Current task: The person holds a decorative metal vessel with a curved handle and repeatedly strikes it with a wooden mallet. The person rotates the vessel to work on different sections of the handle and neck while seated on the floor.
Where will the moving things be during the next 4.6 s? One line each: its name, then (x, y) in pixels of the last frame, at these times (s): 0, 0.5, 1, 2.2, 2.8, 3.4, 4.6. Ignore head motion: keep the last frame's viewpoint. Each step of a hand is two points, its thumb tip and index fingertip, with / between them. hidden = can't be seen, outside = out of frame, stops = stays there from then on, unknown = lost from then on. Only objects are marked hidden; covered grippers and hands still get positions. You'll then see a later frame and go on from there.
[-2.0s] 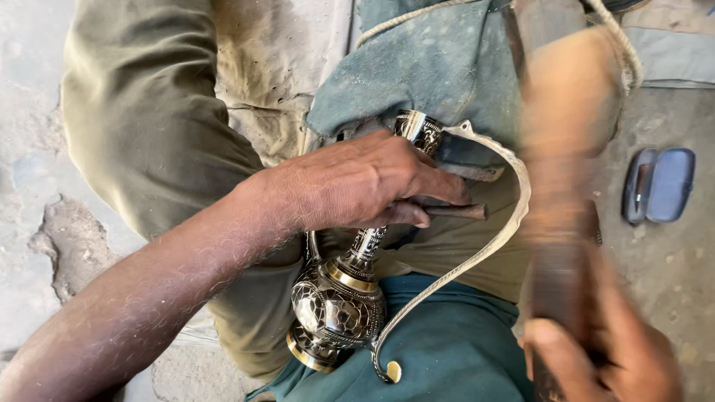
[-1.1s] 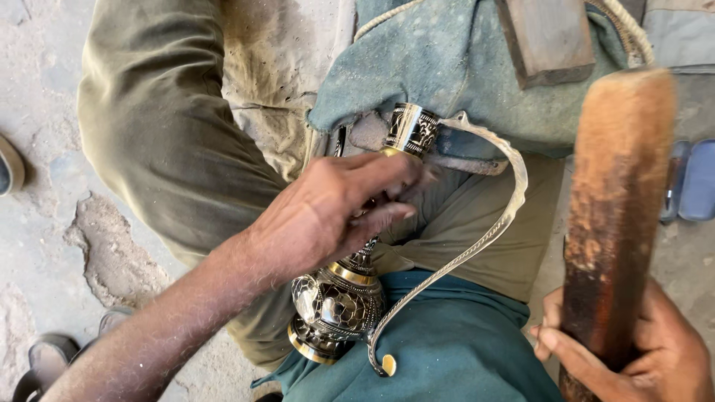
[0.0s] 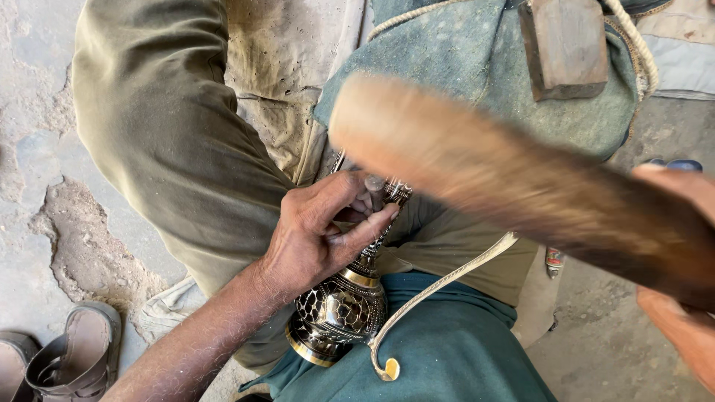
engraved metal vessel with curved handle: (362, 264) (366, 256) (369, 257) (355, 247) (368, 249) (381, 252) (375, 253)
wooden mallet stick: (531, 195) (526, 163) (621, 212) hidden hidden hidden (480, 250)
small metal chisel: (372, 186) (351, 188) (434, 195) (306, 197) (361, 168) (468, 191) (458, 206)
left hand: (388, 215)/(375, 198) (392, 215)/(365, 192) (418, 228)/(435, 181) (300, 234)/(297, 193) (382, 206)/(369, 174) (451, 211)/(480, 177) (436, 215)/(481, 193)
right hand: (617, 282)/(604, 224) (607, 239)/(614, 222) (562, 308)/(585, 269) (538, 272)/(563, 232) (541, 298)/(564, 268) (538, 303)/(559, 281) (488, 290)/(495, 269)

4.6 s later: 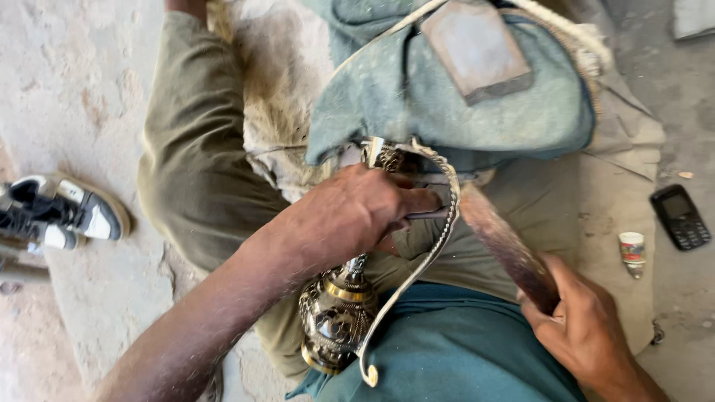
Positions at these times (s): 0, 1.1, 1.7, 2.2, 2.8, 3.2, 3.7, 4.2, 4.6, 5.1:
engraved metal vessel with curved handle: (352, 268) (351, 274) (352, 279) (353, 281) (352, 262) (360, 260) (368, 252) (371, 256) (345, 250) (352, 249)
wooden mallet stick: (512, 251) (624, 230) (539, 226) (530, 231) (610, 238) (584, 205) (579, 204) (577, 207) (604, 196) (712, 219)
small metal chisel: (430, 213) (427, 212) (414, 210) (417, 219) (303, 204) (353, 234) (366, 232) (371, 241) (317, 182) (360, 171)
left hand: (410, 226)/(452, 196) (396, 236)/(432, 198) (400, 240)/(413, 198) (394, 243)/(417, 212) (321, 225)/(312, 211) (374, 243)/(363, 209) (381, 239)/(370, 216) (380, 247)/(364, 216) (309, 205)/(321, 181) (372, 209)/(358, 189)
right hand: (528, 295)/(533, 272) (554, 271)/(576, 245) (525, 272)/(538, 249) (532, 274)/(542, 247) (551, 274)/(573, 243) (545, 234)/(559, 197) (546, 206)/(552, 172) (542, 219)/(554, 184) (569, 224)/(582, 196) (635, 260)/(652, 223)

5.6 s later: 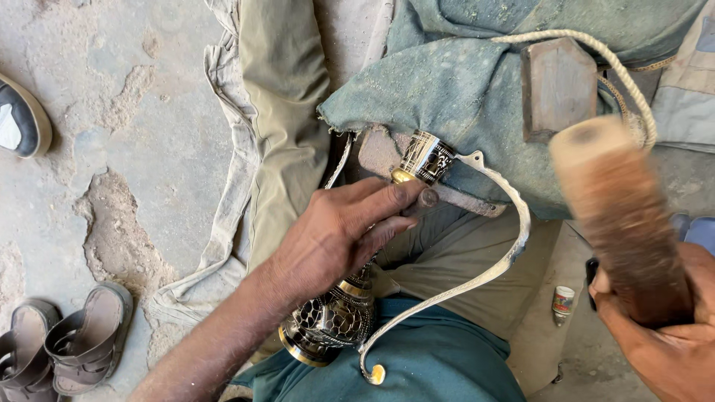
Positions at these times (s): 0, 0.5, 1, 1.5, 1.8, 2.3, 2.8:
wooden mallet stick: (626, 223) (594, 192) (547, 223) (591, 186) (544, 216) (541, 214) (661, 260)
right hand: (600, 290)/(626, 253) (624, 278)/(617, 218) (615, 260)/(627, 216) (602, 267)/(610, 216) (605, 263)/(620, 214) (608, 268)/(615, 215) (617, 252)/(623, 226)

